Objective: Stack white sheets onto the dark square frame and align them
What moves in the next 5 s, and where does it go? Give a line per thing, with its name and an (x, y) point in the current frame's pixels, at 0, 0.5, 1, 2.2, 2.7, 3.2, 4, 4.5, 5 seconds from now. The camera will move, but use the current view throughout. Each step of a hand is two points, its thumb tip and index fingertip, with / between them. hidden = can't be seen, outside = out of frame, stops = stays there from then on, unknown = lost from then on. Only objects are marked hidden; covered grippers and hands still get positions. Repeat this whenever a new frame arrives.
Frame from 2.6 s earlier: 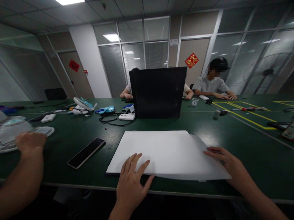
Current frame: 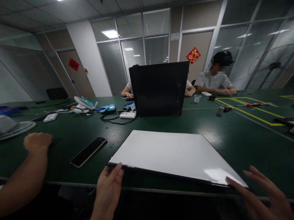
dark rectangular frame panel: (170, 155) (181, 172) (214, 162) (161, 155) (164, 163) (163, 152) stops
translucent film sheet: (170, 155) (183, 171) (222, 161) (248, 145) (221, 148) (189, 151) (163, 151) stops
translucent film sheet: hidden hidden hidden hidden hidden (252, 149) (252, 149) (212, 148) (181, 148)
left hand: (123, 163)/(114, 155) (157, 170)/(151, 160) (192, 142)/(189, 139) (148, 172)/(146, 172) (160, 208)/(162, 189) (161, 177)/(162, 179) (158, 176)/(158, 165) (159, 176)/(159, 165) (158, 174)/(158, 156)

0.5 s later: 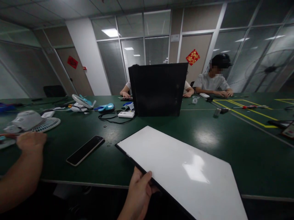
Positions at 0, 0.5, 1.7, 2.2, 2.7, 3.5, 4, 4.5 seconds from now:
dark rectangular frame panel: (177, 171) (210, 161) (158, 154) (161, 162) (160, 151) stops
translucent film sheet: (179, 170) (217, 161) (243, 146) (217, 148) (186, 151) (161, 150) stops
translucent film sheet: hidden hidden hidden hidden (246, 149) (246, 149) (208, 148) (178, 148)
left hand: (154, 169)/(148, 159) (189, 142)/(186, 139) (145, 171)/(143, 171) (156, 206)/(159, 187) (158, 175)/(158, 178) (155, 175)/(155, 164) (156, 175)/(156, 164) (155, 173)/(155, 156)

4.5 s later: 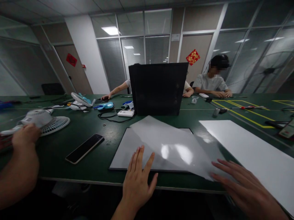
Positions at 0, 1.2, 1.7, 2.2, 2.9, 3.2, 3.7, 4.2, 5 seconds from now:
translucent film sheet: hidden hidden hidden (247, 152) (247, 152) (247, 152) (216, 147) (193, 143) (157, 149)
translucent film sheet: (177, 147) (160, 149) (160, 149) (160, 149) hidden hidden hidden hidden hidden
opaque white sheet: (250, 152) (250, 152) (213, 150) (170, 147) (158, 149) (157, 150) (157, 150) (157, 150) hidden
left hand: (154, 171)/(154, 154) (155, 173)/(157, 162) (154, 173)/(156, 162) (152, 171)/(153, 155) (154, 172)/(154, 160) (154, 173)/(155, 164) (153, 173)/(156, 164) (151, 171)/(152, 156) (155, 173)/(156, 162)

